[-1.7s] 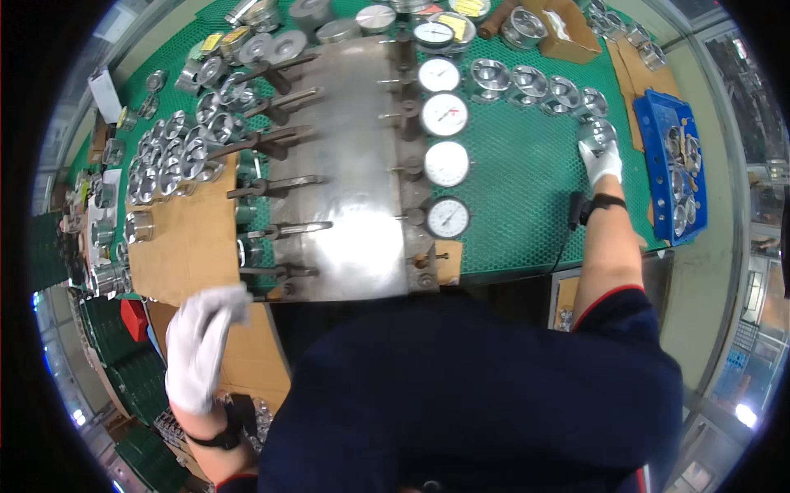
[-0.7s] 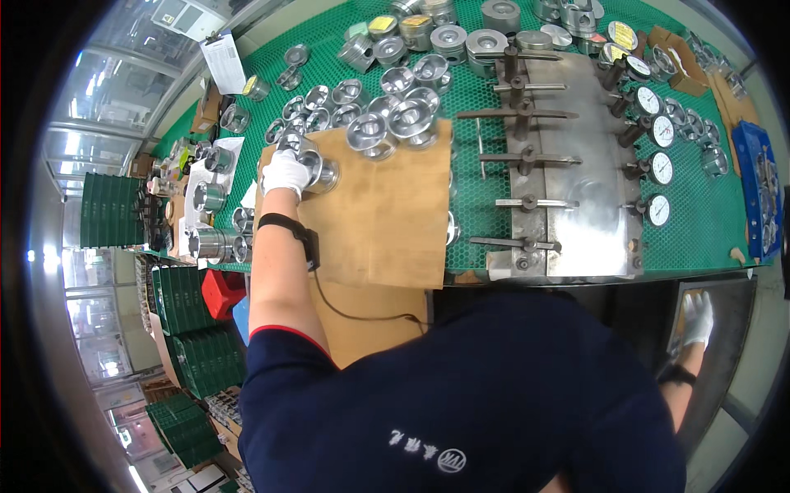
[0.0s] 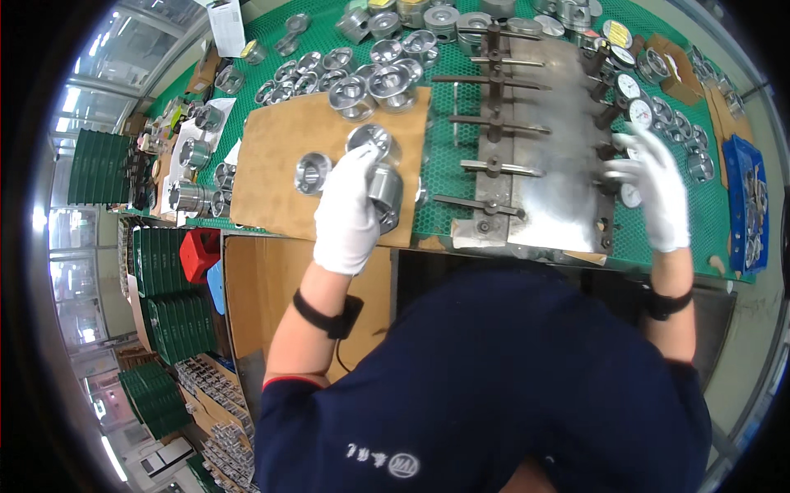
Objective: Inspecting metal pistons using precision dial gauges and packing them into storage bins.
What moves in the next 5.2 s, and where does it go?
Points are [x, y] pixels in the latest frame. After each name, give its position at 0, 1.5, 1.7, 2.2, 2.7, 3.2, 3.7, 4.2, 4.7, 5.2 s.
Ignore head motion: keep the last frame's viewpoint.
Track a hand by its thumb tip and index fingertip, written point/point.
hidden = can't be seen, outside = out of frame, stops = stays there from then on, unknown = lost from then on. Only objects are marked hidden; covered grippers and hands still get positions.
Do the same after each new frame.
metal piston: [384, 197] [579, 171] [581, 170] [620, 220] [694, 174] [692, 155] stops
metal piston: [312, 174] [312, 174] [312, 174] [312, 174] [320, 144] [408, 183] [572, 198] [586, 175] [588, 169] [613, 219]
metal piston: [369, 143] [384, 139] stops
left hand: [370, 186]/[376, 154] [576, 203]/[573, 135] [578, 203]/[574, 133] [579, 220]/[583, 172] [332, 144]/[315, 136] [373, 158]/[382, 156] [550, 222]/[561, 171] [569, 205]/[584, 142] [575, 201]/[583, 136] [588, 215]/[588, 185]
right hand: [637, 157]/[623, 134] [578, 232]/[581, 196] [576, 229]/[580, 194] [627, 216]/[603, 190] [690, 175]/[691, 173] [664, 171]/[660, 147] [562, 227]/[564, 163] [576, 233]/[580, 199] [577, 233]/[580, 194] [608, 231]/[598, 177]

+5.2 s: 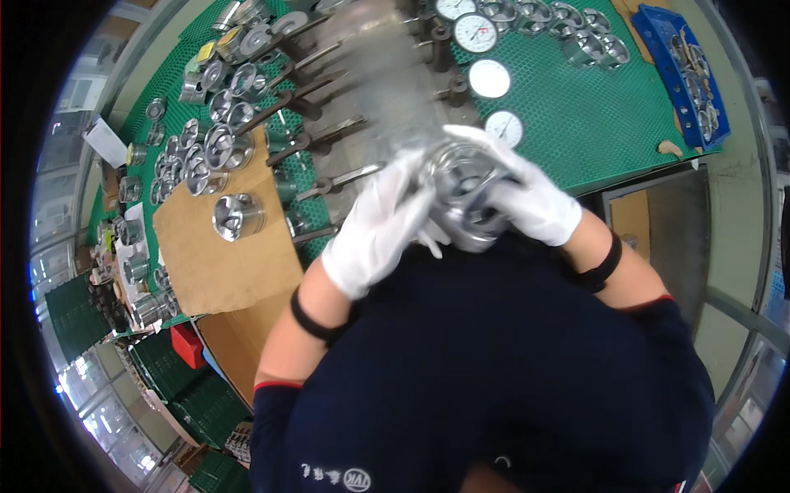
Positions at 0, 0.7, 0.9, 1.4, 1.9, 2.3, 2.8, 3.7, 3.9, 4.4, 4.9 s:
metal piston: [467, 194] [551, 44] stops
metal piston: [237, 216] [237, 222] [249, 230] [421, 170] [416, 146] [422, 145] [577, 86] hidden hidden hidden hidden
metal piston: [227, 147] [227, 147] [227, 147] [227, 147] [227, 147] [227, 147] [227, 147] [227, 147] [227, 147] [227, 147] [236, 133]
metal piston: [204, 175] [204, 175] [204, 175] [204, 175] [204, 175] [204, 175] [204, 175] [204, 175] [204, 175] [204, 175] [213, 161]
left hand: [439, 196]/[438, 152] [247, 220]/[234, 226] [221, 230]/[223, 220] [397, 211]/[381, 158] [436, 172]/[410, 103] [431, 171]/[408, 101] [433, 202]/[403, 136] [275, 302]/[249, 283] [269, 312]/[250, 295] [238, 225]/[211, 211] [249, 137]/[236, 123]
right hand: [484, 196]/[449, 137] [550, 54]/[558, 49] [568, 61]/[570, 42] [433, 194]/[411, 128] [453, 208]/[454, 162] [456, 214]/[455, 159] [577, 117]/[562, 93] [369, 71]/[361, 59] [348, 78]/[340, 67] [623, 110]/[622, 100] [623, 151]/[634, 141]

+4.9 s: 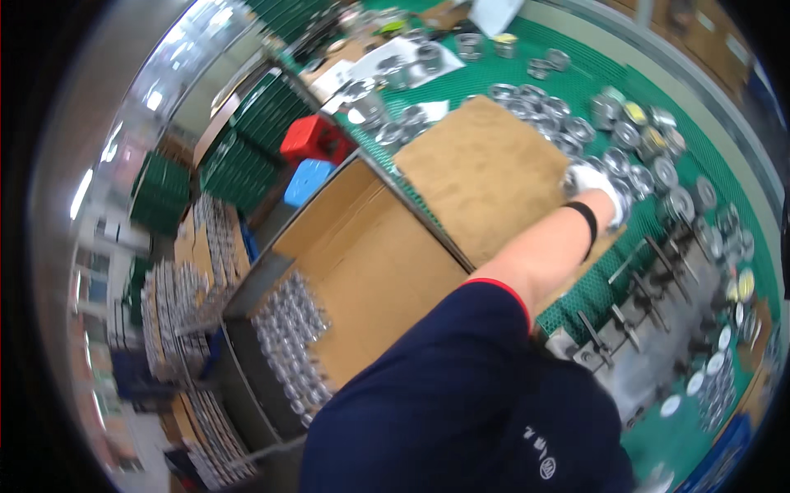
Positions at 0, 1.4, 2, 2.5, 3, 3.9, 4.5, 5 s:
metal piston: [615, 200] [616, 369] [639, 381] [657, 366] [659, 364] [686, 423] hidden hidden
metal piston: [580, 176] [511, 237] [511, 237] [511, 237] [511, 237] [511, 237] [510, 236] [653, 344]
left hand: [618, 217]/[616, 192] [614, 380]/[642, 352] [622, 389]/[666, 362] [639, 381]/[680, 350] [641, 378]/[682, 348] [628, 307]/[650, 279] [532, 247]/[518, 240] [653, 354]/[647, 351]
right hand: [659, 462]/[666, 464] [611, 398]/[650, 331] [628, 395]/[667, 367] [625, 402]/[640, 378] [625, 402]/[642, 378] [688, 435]/[692, 417] [705, 398]/[710, 387] [661, 392]/[692, 352]

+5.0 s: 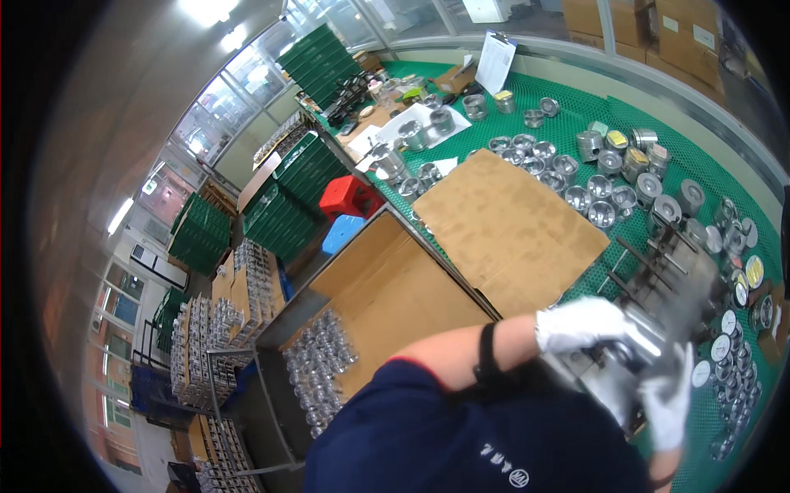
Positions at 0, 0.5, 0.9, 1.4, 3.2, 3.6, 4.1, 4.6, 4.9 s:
metal piston: [639, 339] [621, 378] [633, 366] [628, 360] [719, 410] [719, 410] hidden hidden hidden
small stained cardboard sheet: [509, 230] [509, 230] [509, 230] [509, 230] [651, 239] hidden hidden hidden hidden
left hand: [625, 335]/[624, 339] [611, 386]/[647, 350] [637, 385]/[669, 347] [638, 386]/[675, 342] [570, 364]/[571, 386] [531, 432]/[553, 412] outside [248, 463]/[252, 448] [308, 411]/[311, 408]
right hand: [659, 391]/[691, 348] [621, 393]/[657, 351] [618, 407]/[640, 387] [616, 406]/[640, 385] [629, 469]/[647, 438] unknown

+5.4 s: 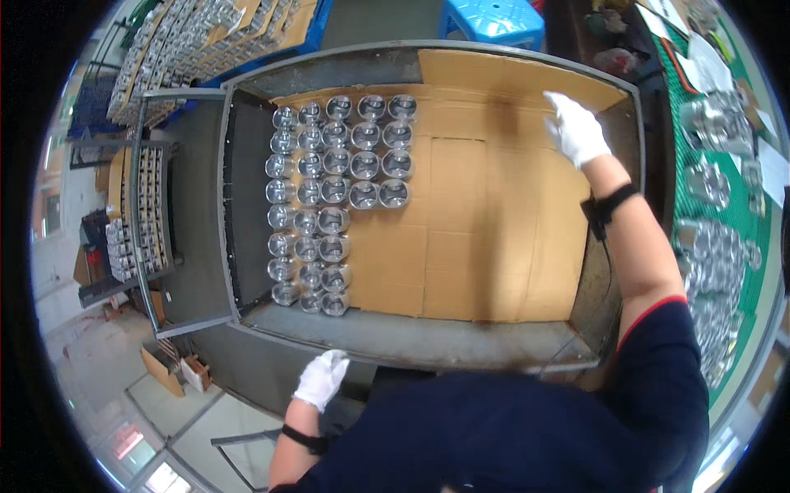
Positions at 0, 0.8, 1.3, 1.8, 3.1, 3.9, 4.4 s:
large folded cardboard sheet: [500, 197] [507, 187] outside [674, 243] outside hidden hidden
left hand: [348, 364]/[343, 356] [363, 378]/[358, 372] [347, 286]/[324, 234] [322, 347]/[319, 286] outside outside/[379, 406] outside
right hand: [550, 119]/[548, 95] [583, 83]/[592, 75] unknown

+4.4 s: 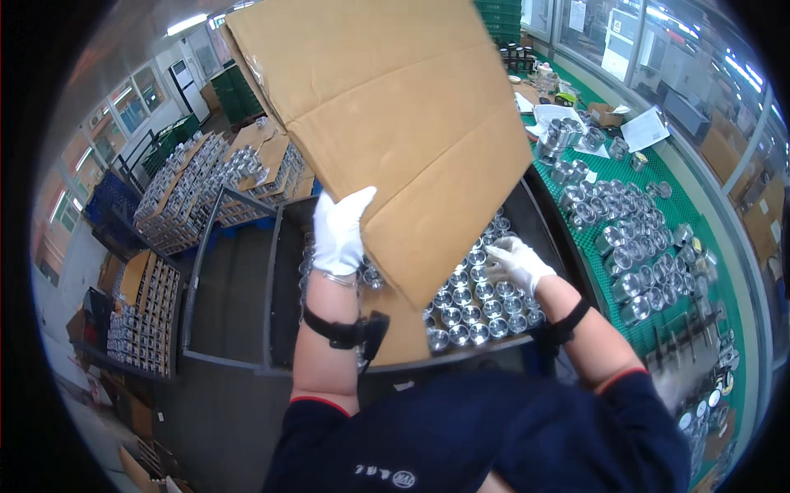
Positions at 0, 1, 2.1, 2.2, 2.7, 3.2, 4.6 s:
large folded cardboard sheet: [389, 129] [588, 138] [638, 248] [636, 248] [634, 241] stops
bunch of metal pistons: [350, 335] [350, 335] [350, 335] [350, 335] [350, 335] [350, 335] [351, 352]
left hand: [373, 190]/[369, 166] [455, 123]/[468, 138] [588, 248]/[587, 249] [588, 246]/[587, 249] [550, 265]/[542, 272] [359, 345]/[353, 342] [365, 375]/[363, 364]
right hand: [483, 246]/[485, 245] [599, 239]/[591, 216] [685, 304]/[684, 280] [694, 313]/[695, 290] [648, 322]/[645, 299] [522, 276]/[513, 261] [401, 279]/[386, 279]

